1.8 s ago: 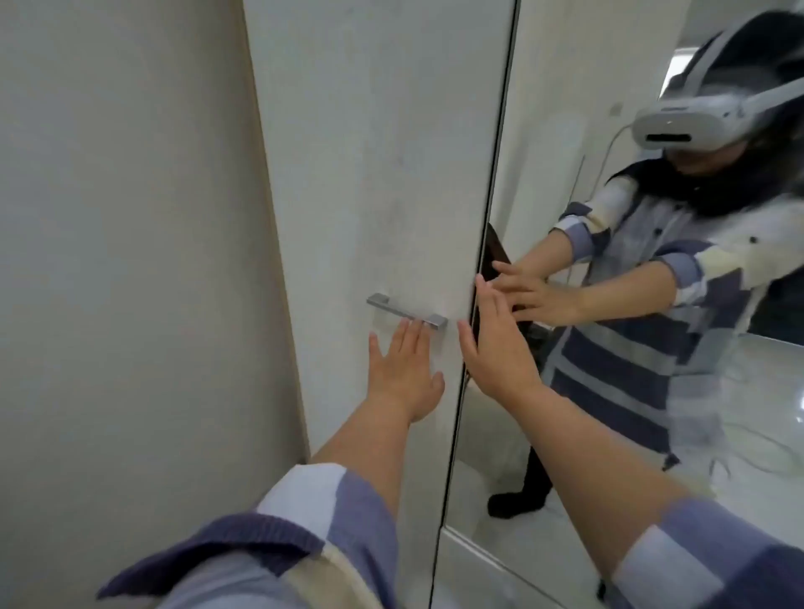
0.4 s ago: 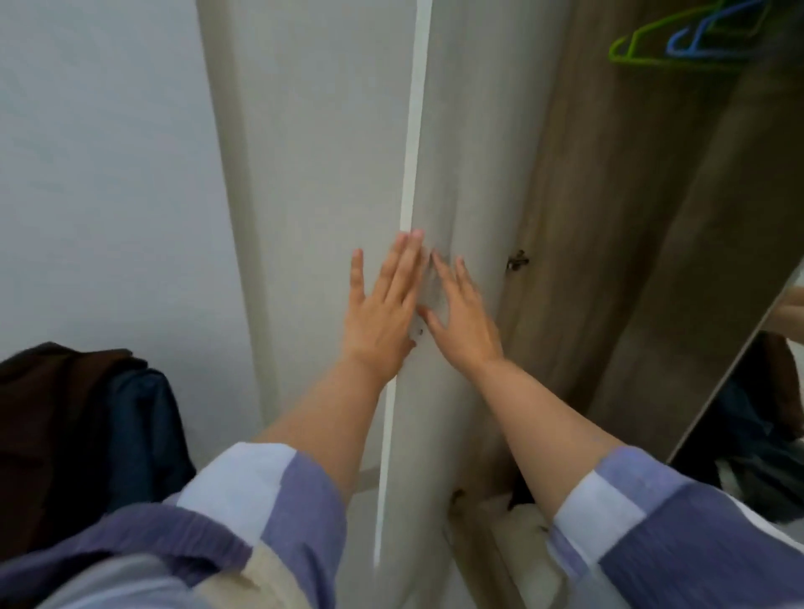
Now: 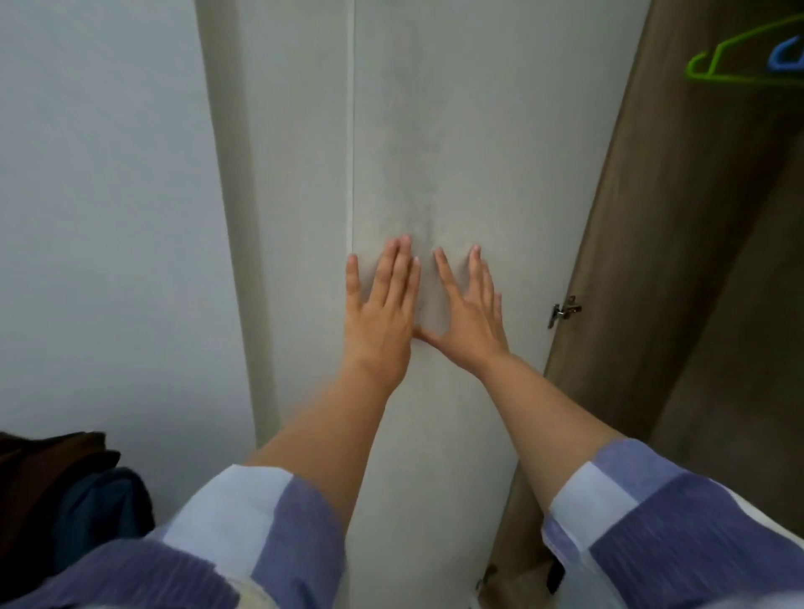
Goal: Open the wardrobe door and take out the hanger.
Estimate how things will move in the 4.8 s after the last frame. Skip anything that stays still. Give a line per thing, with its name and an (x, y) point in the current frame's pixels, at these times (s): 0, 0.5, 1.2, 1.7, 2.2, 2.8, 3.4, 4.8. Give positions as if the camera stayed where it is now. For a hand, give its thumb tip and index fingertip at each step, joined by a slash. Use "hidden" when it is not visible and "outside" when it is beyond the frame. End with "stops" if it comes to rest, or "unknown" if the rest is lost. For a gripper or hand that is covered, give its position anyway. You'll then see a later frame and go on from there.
white wardrobe door: (465, 276) (442, 266) (443, 211) (440, 117) (620, 33) stops
green plastic hanger: (760, 53) (760, 53) (760, 53) (760, 53) (760, 53) outside outside (550, 247)
blue plastic hanger: (789, 54) (789, 54) (789, 54) (789, 54) (789, 54) outside outside outside
left hand: (407, 325)/(411, 250) (401, 287)/(390, 223) (417, 277)/(399, 209) (534, 118)/(534, 50) (723, 69)/(719, 38) (770, 51)/(739, 39) outside/(799, 39) (608, 294)/(593, 317)
right hand: (408, 326)/(442, 247) (429, 278)/(441, 222) (446, 273)/(444, 221) (616, 146)/(630, 99) outside outside outside (604, 244)/(598, 259)

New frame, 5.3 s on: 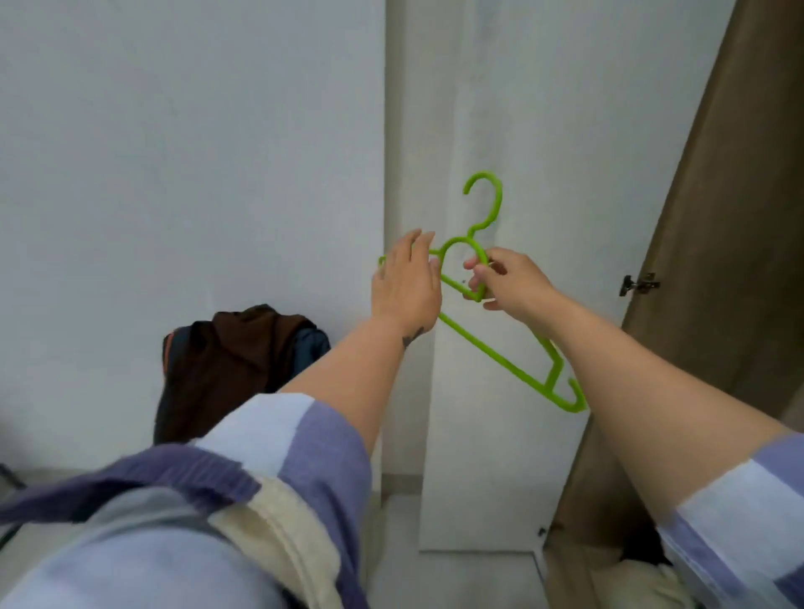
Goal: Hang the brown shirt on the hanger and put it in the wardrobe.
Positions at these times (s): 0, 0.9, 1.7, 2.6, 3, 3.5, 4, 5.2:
green plastic hanger: (462, 276) (265, 357) (292, 318) (261, 304) (258, 291) (248, 266) (161, 281) (111, 241)
brown shirt: (232, 370) (232, 370) (267, 398) (217, 429) (209, 438) (195, 451) (182, 448) (173, 424)
left hand: (432, 254)/(426, 229) (223, 330)/(225, 352) (249, 313)/(236, 316) (177, 267)/(172, 283) (117, 261)/(124, 290) (78, 305)/(90, 285) (99, 269)/(119, 255) (35, 195)/(59, 222)
right hand: (474, 265)/(464, 268) (273, 301)/(289, 342) (290, 287)/(304, 310) (264, 257)/(277, 288) (261, 241)/(274, 272) (258, 215)/(272, 251) (167, 239)/(179, 265) (115, 190)/(129, 230)

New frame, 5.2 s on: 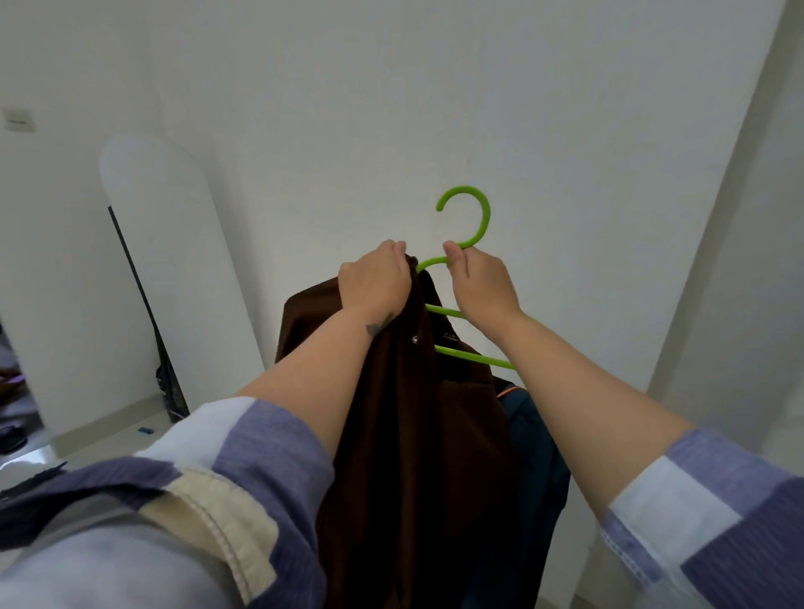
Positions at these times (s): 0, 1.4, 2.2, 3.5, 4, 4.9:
green plastic hanger: (446, 291) (450, 265) (683, 223) hidden hidden hidden
brown shirt: (408, 452) (411, 456) (645, 487) outside outside hidden
left hand: (391, 238)/(396, 261) (444, 219)/(433, 212) (659, 183)/(640, 180) outside outside unknown
right hand: (452, 239)/(449, 277) (495, 370)/(485, 368) outside unknown

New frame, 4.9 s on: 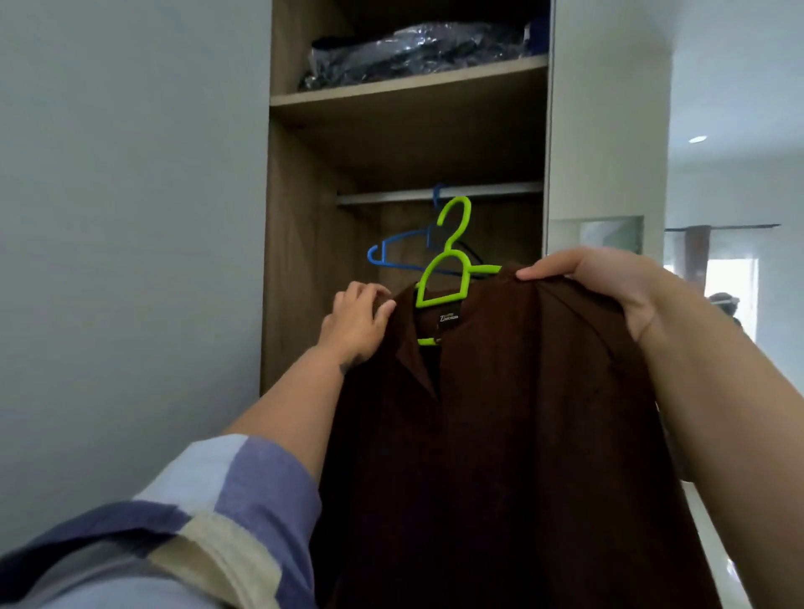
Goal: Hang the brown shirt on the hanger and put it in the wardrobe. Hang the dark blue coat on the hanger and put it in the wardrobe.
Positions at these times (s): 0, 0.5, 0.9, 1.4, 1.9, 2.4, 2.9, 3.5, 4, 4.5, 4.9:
green plastic hanger: (443, 279) (464, 219) (462, 210) (470, 217) (471, 221) (475, 229) (475, 229) hidden hidden hidden hidden
blue plastic hanger: (425, 245) (425, 245) (425, 245) (430, 234) (411, 223) (394, 280) (373, 379) outside hidden hidden hidden
brown shirt: (496, 452) (482, 368) (451, 356) (466, 362) (468, 368) (453, 404) (453, 404) (453, 404) hidden hidden hidden
left hand: (391, 299)/(386, 293) (395, 261)/(380, 231) (419, 240)/(413, 258) (432, 222)/(435, 228) (409, 227)/(415, 239) (390, 300)/(393, 316) (385, 441)/(393, 461) outside unknown
right hand: (517, 284)/(525, 316) (457, 239)/(458, 241) (453, 231)/(456, 232) (464, 237)/(467, 241) (461, 245)/(467, 245) (411, 264)/(411, 253) (367, 375)/(366, 374) outside unknown

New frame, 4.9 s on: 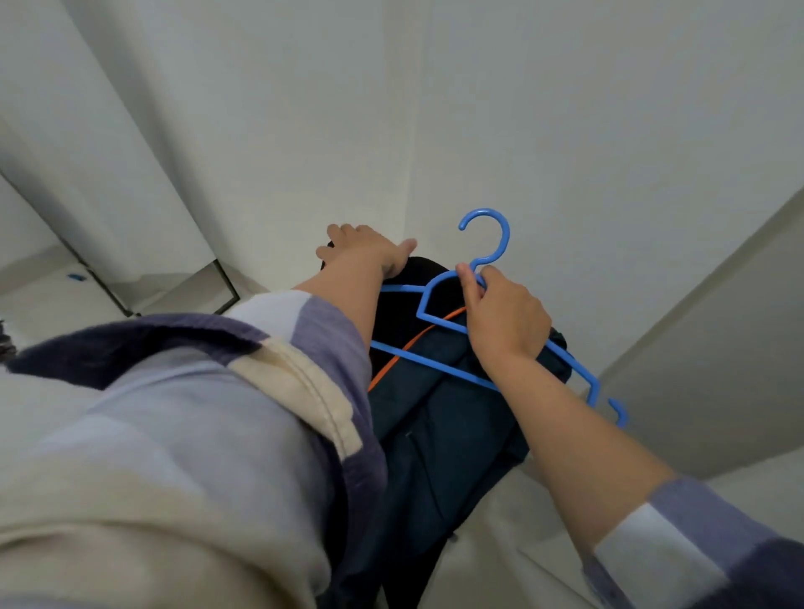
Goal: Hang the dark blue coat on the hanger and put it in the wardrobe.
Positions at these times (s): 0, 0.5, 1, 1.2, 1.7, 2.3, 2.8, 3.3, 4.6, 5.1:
blue plastic hanger: (450, 308) (445, 321) (442, 351) (450, 329) (436, 270) (318, 279) (254, 239) (228, 276) (243, 161) (473, 4)
dark blue coat with orange zipper: (433, 421) (427, 421) (408, 431) (395, 428) (363, 429) (311, 468) (296, 474) (283, 519) (263, 445) (384, 431)
left hand: (407, 242)/(358, 233) (386, 232)/(378, 241) (369, 231)/(365, 247) (323, 212)/(321, 219) (134, 162)/(153, 150) outside/(25, 124) (34, 198)/outside outside (44, 135)/(38, 117) outside
right hand: (467, 263)/(485, 300) (460, 274)/(480, 307) (461, 302)/(483, 349) (480, 270)/(506, 329) (476, 185)/(503, 267) (350, 180)/(383, 263) (294, 110)/(338, 237) (233, 153)/(302, 251) (368, 381)/(369, 369) (766, 287)/(727, 330)

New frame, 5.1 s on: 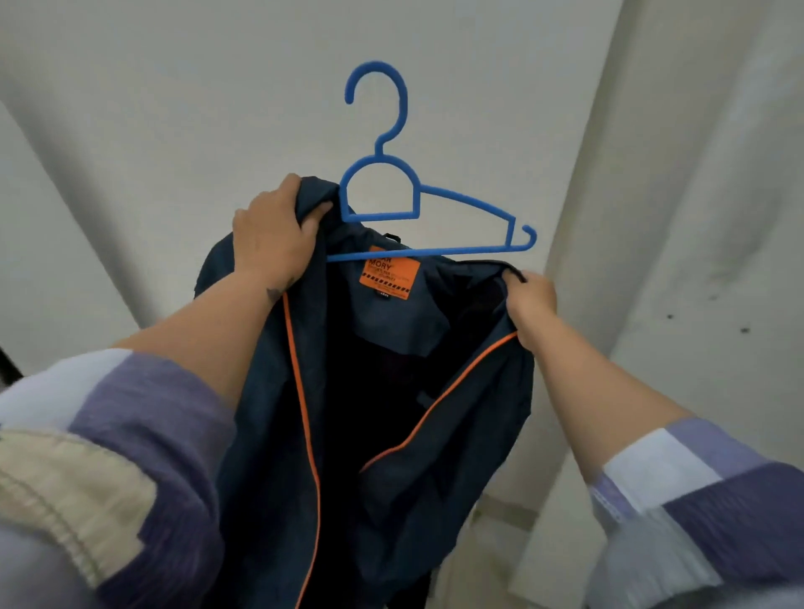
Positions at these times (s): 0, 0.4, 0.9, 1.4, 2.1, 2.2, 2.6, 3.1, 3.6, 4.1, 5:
blue plastic hanger: (381, 198) (595, 186) outside outside outside outside outside outside outside hidden hidden
dark blue coat with orange zipper: (371, 408) (569, 435) outside outside outside outside outside outside outside outside outside
left hand: (320, 195)/(301, 198) (511, 180)/(497, 182) (731, 241)/(776, 216) outside outside outside outside outside outside outside unknown
right hand: (508, 271)/(500, 289) outside outside unknown

